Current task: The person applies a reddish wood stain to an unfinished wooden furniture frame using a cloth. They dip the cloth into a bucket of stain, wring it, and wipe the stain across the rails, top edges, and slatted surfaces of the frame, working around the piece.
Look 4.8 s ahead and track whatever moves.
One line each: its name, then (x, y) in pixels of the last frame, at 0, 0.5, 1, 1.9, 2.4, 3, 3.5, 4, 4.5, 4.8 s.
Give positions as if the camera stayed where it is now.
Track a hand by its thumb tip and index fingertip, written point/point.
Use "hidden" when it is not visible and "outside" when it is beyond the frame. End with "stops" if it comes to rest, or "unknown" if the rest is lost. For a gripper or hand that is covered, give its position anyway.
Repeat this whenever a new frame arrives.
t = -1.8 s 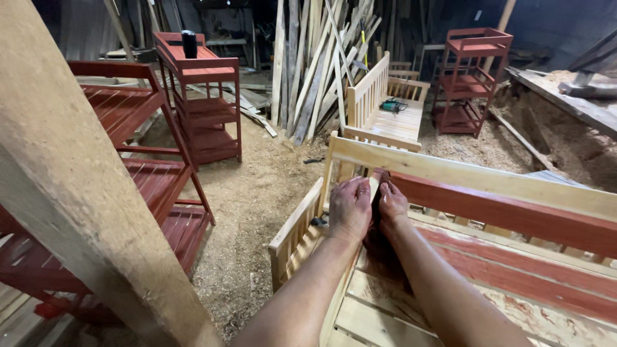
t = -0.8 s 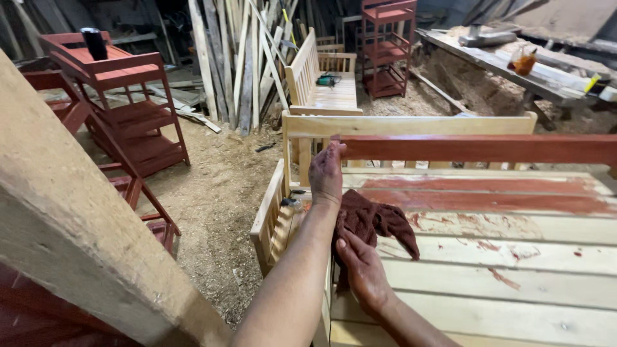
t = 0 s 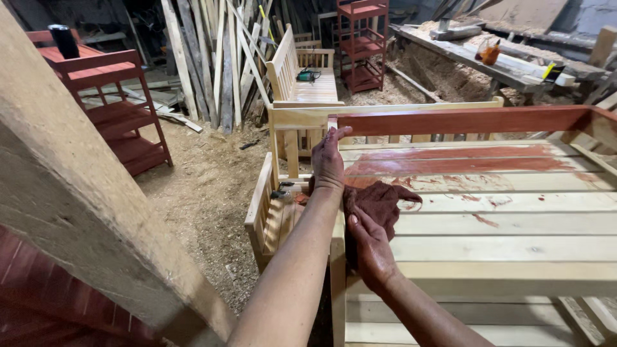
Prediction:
dark reddish-brown staining cloth: (376, 207) (366, 230) (367, 225) (369, 227) (367, 234) (368, 222) (372, 222) (372, 225) (365, 225) (374, 209)
left hand: (330, 129)/(348, 129) (324, 138)/(345, 139) (337, 135)/(354, 136) (347, 138)/(359, 144) (342, 141)/(357, 148) (345, 146)/(361, 152) (351, 155)/(368, 161) (350, 159)/(363, 160) (318, 148)/(333, 142) (317, 142)/(329, 134)
right hand: (351, 218)/(342, 203) (344, 285)/(344, 258) (347, 288)/(344, 265) (348, 287)/(344, 274) (367, 280)/(355, 279) (350, 257)/(352, 260) (347, 284)/(348, 280) (349, 277)/(345, 277) (378, 225)/(373, 216) (345, 214)/(336, 207)

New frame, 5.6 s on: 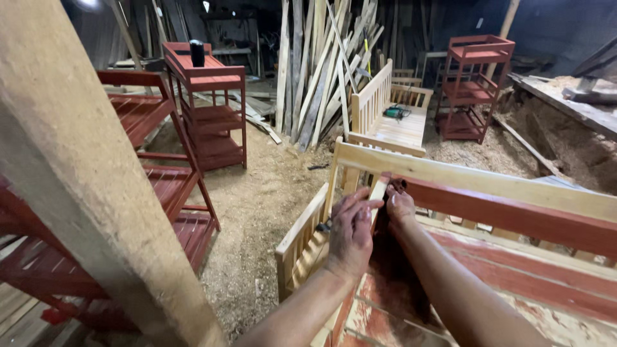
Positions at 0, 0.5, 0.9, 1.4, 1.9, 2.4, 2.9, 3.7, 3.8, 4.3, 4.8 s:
dark reddish-brown staining cloth: (390, 255) (397, 260) (418, 256) (542, 219) (470, 271) (471, 277) (475, 270) (439, 242) (439, 251) (472, 270) (472, 270)
left hand: (365, 208)/(379, 203) (385, 208)/(394, 202) (382, 203)/(392, 204) (382, 201)/(393, 205) (382, 202)/(393, 205) (377, 200)/(390, 205) (378, 199)/(391, 204) (382, 206)/(390, 206) (382, 205)/(390, 206) (385, 209)/(386, 202) (382, 206)/(383, 198)
right hand: (387, 180)/(380, 176) (389, 202)/(392, 201) (451, 226)/(458, 227) outside/(595, 156) (397, 211)/(398, 221) (399, 211)/(410, 212) (405, 215)/(412, 224) (433, 200)/(426, 199) (419, 203)/(414, 205) (384, 220)/(389, 213) (391, 225)/(390, 216)

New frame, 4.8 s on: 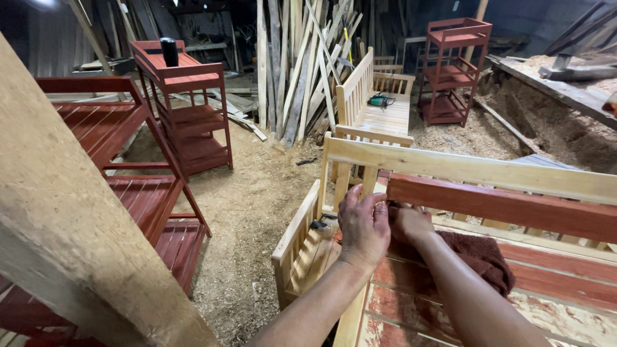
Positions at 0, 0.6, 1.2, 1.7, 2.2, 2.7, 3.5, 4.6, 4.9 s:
left hand: (382, 205)/(382, 197) (387, 203)/(384, 197) (386, 210)/(380, 197) (388, 213)/(378, 192) (386, 217)/(372, 195) (383, 216)/(367, 194) (383, 216)/(364, 192) (382, 218)/(365, 196) (384, 217)/(368, 196)
right hand: (388, 220)/(386, 210) (386, 210)/(390, 203) (386, 215)/(388, 200) (385, 226)/(383, 208) (389, 224)/(393, 220) (383, 227)/(382, 206) (386, 233)/(386, 218) (387, 225)/(382, 209) (383, 226)/(381, 216)

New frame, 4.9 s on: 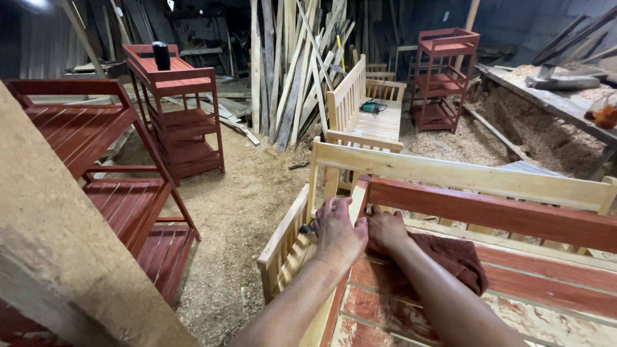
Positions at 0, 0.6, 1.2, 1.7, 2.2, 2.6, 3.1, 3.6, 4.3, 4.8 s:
dark reddish-brown staining cloth: (448, 260) (448, 260) (449, 261) (401, 250) (414, 262) (430, 268) (385, 240) (423, 268) (403, 316) (395, 324)
left hand: (363, 220)/(348, 200) (360, 220)/(346, 199) (353, 216)/(344, 196) (350, 203)/(337, 188) (346, 194)/(331, 178) (347, 194)/(333, 174) (347, 235)/(329, 213) (328, 220)/(313, 193) (284, 211)/(290, 187) (300, 220)/(302, 206)
right hand: (365, 230)/(365, 220) (372, 227)/(372, 225) (377, 218)/(378, 219) (359, 208)/(355, 183) (362, 226)/(350, 203) (353, 240)/(350, 227) (361, 202)/(349, 181) (351, 244)/(334, 221) (328, 310)/(304, 292) outside/(302, 312)

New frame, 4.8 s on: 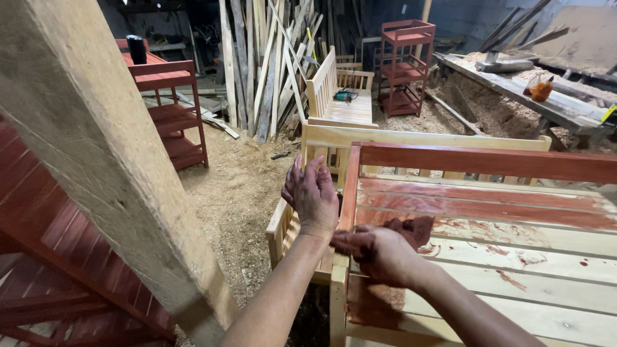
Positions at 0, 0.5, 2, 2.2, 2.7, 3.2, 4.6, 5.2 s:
dark reddish-brown staining cloth: (405, 233) (404, 234) (384, 201) (385, 201) (383, 209) (372, 227) (398, 247) (384, 255)
left hand: (326, 166)/(322, 160) (332, 164)/(332, 162) (341, 160)/(336, 157) (338, 160)/(334, 156) (343, 158)/(340, 153) (341, 177)/(337, 172) (334, 166)/(332, 165) (335, 170)/(334, 169)
right hand: (358, 260)/(333, 238) (372, 272)/(347, 242) (359, 146)/(358, 142) (355, 152)/(351, 141) (361, 179)/(346, 157) (358, 219)/(346, 202) (344, 267)/(333, 245) (359, 269)/(371, 232)

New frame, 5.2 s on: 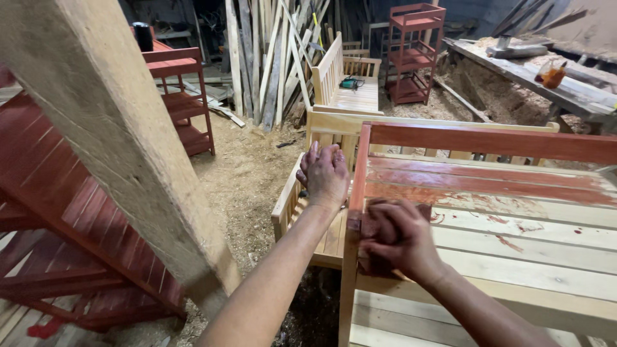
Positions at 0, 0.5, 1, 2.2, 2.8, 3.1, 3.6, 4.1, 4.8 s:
dark reddish-brown staining cloth: (386, 231) (391, 226) (390, 227) (388, 241) (389, 206) (385, 192) (395, 189) (377, 185) (386, 229)
left hand: (340, 152)/(339, 152) (339, 151)/(336, 148) (340, 153)/(336, 150) (350, 165)/(341, 148) (354, 137)/(348, 129) (347, 135)/(341, 126) (343, 133)/(338, 127) (354, 138)/(348, 128) (382, 140)/(376, 124)
right hand: (362, 245)/(373, 209) (352, 245)/(362, 221) (369, 235)/(365, 219) (372, 216)/(353, 198) (380, 162)/(360, 146) (367, 140)/(357, 130) (371, 144)/(357, 131) (368, 186)/(354, 171) (394, 216)/(378, 183)

